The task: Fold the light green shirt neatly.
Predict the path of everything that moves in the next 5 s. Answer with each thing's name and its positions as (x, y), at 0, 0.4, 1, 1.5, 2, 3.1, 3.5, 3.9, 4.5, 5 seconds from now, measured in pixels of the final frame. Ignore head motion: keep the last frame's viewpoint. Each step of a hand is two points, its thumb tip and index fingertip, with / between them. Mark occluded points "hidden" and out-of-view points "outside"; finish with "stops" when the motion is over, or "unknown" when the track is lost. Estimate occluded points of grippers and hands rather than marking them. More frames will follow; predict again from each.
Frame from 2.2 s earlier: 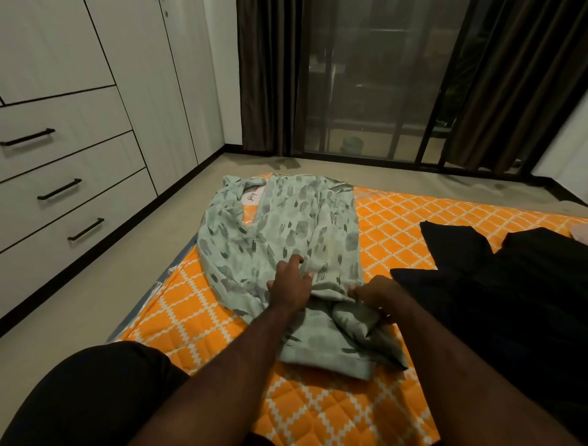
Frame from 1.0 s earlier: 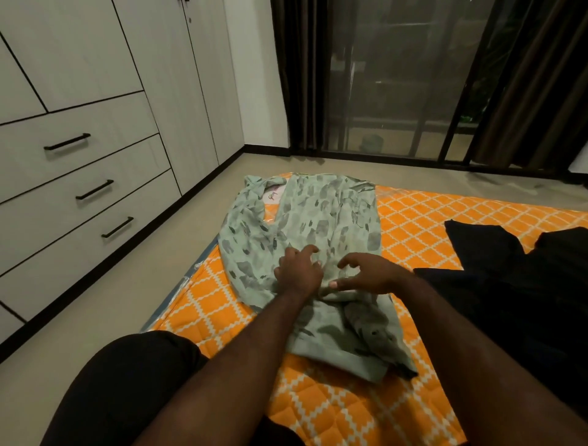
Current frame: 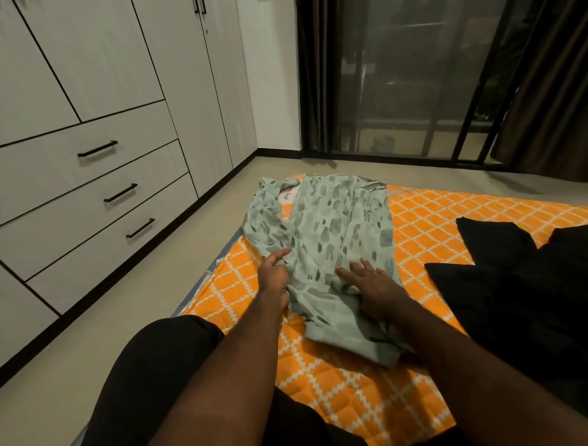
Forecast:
light green patterned shirt: (325, 256) (327, 254) (348, 256) (352, 256) (349, 257) (346, 243) (345, 243) (347, 244) (344, 244) (341, 240)
left hand: (284, 274)/(292, 251) (285, 268)/(289, 249) (323, 264)/(324, 222) (351, 266)/(345, 240) (327, 248)/(324, 251) (345, 216)/(336, 217) (327, 205)/(331, 201) (321, 193)/(322, 199) (305, 191)/(305, 192) (313, 187)/(308, 193)
right hand: (364, 295)/(338, 264) (351, 297)/(335, 259) (341, 298)/(332, 272) (332, 309)/(337, 285) (367, 267)/(365, 264) (344, 202)/(343, 203) (340, 193)/(332, 193) (318, 204)/(318, 201) (320, 210)/(326, 198) (324, 187)/(325, 187)

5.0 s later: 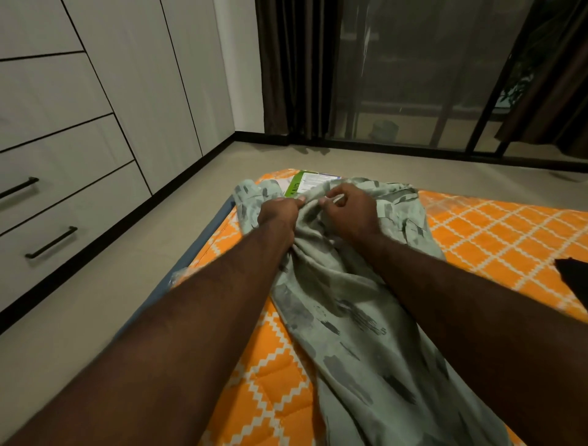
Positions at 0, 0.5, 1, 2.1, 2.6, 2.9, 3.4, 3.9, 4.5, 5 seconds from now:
light green patterned shirt: (354, 294) (350, 295) (367, 296) (393, 374) (400, 404) (397, 393) (427, 412) outside outside (372, 417)
left hand: (305, 195)/(295, 207) (309, 173)/(325, 189) (350, 192)/(355, 206) (386, 280)/(370, 295) (377, 363)/(326, 329) (380, 351)/(337, 319) (442, 402)/(374, 317) outside outside (298, 372)/(296, 335)
right hand: (324, 199)/(326, 199) (320, 194)/(321, 204) (377, 180)/(388, 183) (390, 300)/(397, 306) (423, 340)/(426, 367) (440, 341)/(437, 338) (467, 370)/(461, 373) outside/(445, 425) outside/(483, 394) (385, 376)/(396, 353)

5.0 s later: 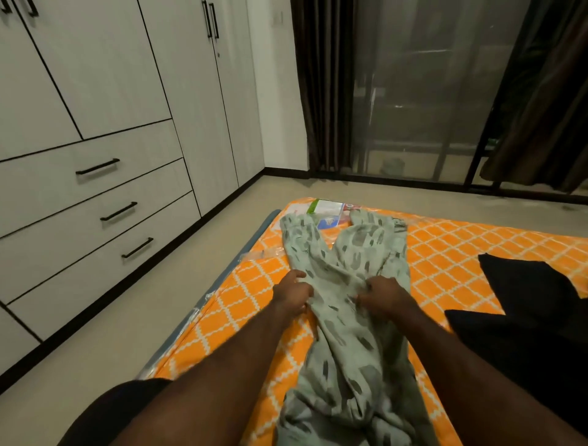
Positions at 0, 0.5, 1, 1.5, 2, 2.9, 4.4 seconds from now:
light green patterned shirt: (347, 317) (350, 303) (337, 281) (351, 279) (367, 282) (361, 326) (370, 313)
left hand: (311, 292)/(310, 278) (312, 255)/(309, 256) (300, 222)/(299, 226) (318, 195)/(327, 197) (363, 199)/(363, 194) (351, 308)/(342, 302) (343, 257)/(330, 245)
right hand: (354, 297)/(363, 292) (348, 258)/(360, 267) (303, 225)/(311, 217) (336, 204)/(335, 203) (383, 212)/(386, 197) (368, 305)/(375, 285) (401, 250)/(409, 259)

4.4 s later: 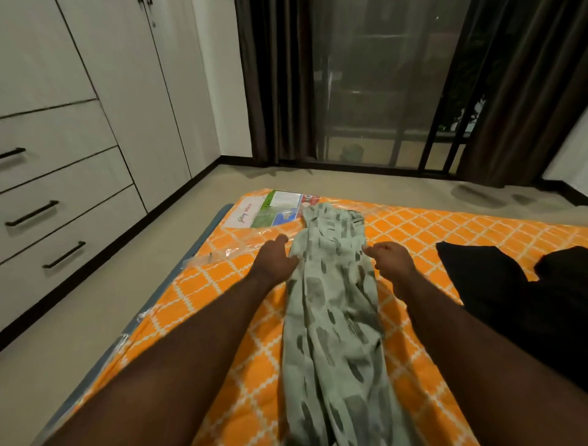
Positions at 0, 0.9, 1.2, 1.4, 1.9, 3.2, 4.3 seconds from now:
light green patterned shirt: (331, 317) (330, 295) (334, 319) (336, 343) (337, 383) (333, 428) (331, 373)
left hand: (300, 257)/(286, 243) (314, 228)/(309, 197) (314, 267)/(286, 220) (322, 300)/(311, 248) (296, 276)/(311, 291) outside/(334, 420) (281, 327)/(289, 325)
right hand: (361, 246)/(370, 255) (347, 233)/(344, 214) (348, 286)/(353, 237) (353, 314)/(363, 253) (369, 342)/(354, 331) outside/(356, 410) (370, 337)/(364, 336)

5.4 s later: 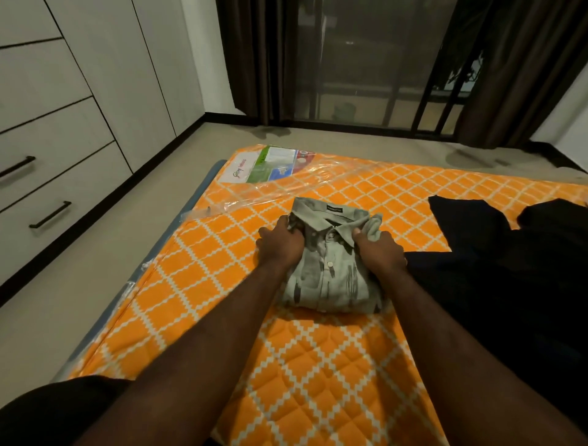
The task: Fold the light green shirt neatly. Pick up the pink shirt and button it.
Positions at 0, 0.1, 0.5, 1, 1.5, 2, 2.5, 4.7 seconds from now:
light green patterned shirt: (333, 259) (333, 260) (317, 261) (209, 247) (211, 257) (198, 248) stops
black garment: (501, 267) (501, 267) (501, 267) (501, 267) (501, 267) (501, 267) (488, 266) (488, 247)
left hand: (298, 227)/(290, 221) (299, 228)/(286, 221) (282, 235)/(276, 239) (170, 218)/(166, 217) (167, 230)/(147, 218) (335, 266)/(341, 233) (447, 302)/(434, 269) (504, 255)/(489, 247)
right hand: (354, 228)/(373, 238) (356, 226)/(381, 239) (330, 233)/(345, 245) (224, 228)/(244, 231) (216, 243)/(258, 234) (348, 248)/(380, 215) (465, 290)/(491, 264) (528, 267)/(543, 269)

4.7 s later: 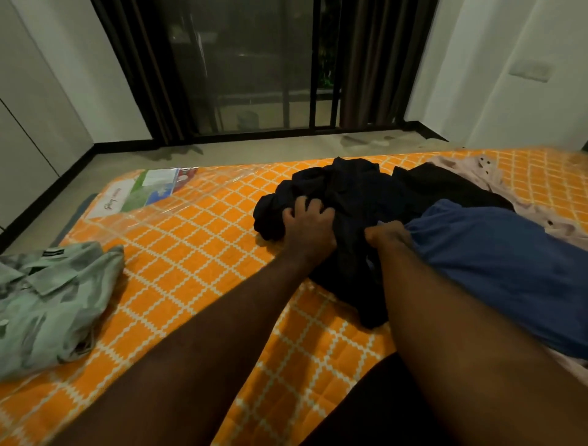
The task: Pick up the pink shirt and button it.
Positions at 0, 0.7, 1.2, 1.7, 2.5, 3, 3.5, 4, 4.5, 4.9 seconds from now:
pink shirt: (487, 179) (487, 179) (487, 179) (483, 176) (502, 92) (326, 25) (199, 126) (238, 225) (197, 266) (212, 287)
blue garment: (501, 262) (498, 258) (500, 264) (475, 252) (367, 219) stops
left hand: (331, 225)/(327, 221) (431, 213)/(430, 210) (484, 221)/(495, 191) (465, 229)/(455, 222) (423, 129)/(385, 100) (351, 63)/(333, 64) (168, 91)/(181, 102) (206, 198)/(184, 191) (223, 175)/(209, 161) (268, 232)/(260, 188)
right hand: (366, 229)/(381, 227) (457, 202)/(468, 208) (508, 211)/(505, 202) (496, 218)/(504, 196) (464, 35)/(488, 20) outside (229, 173)/(242, 128) (284, 215)/(289, 203) (201, 293)/(173, 260) (301, 200)/(296, 200)

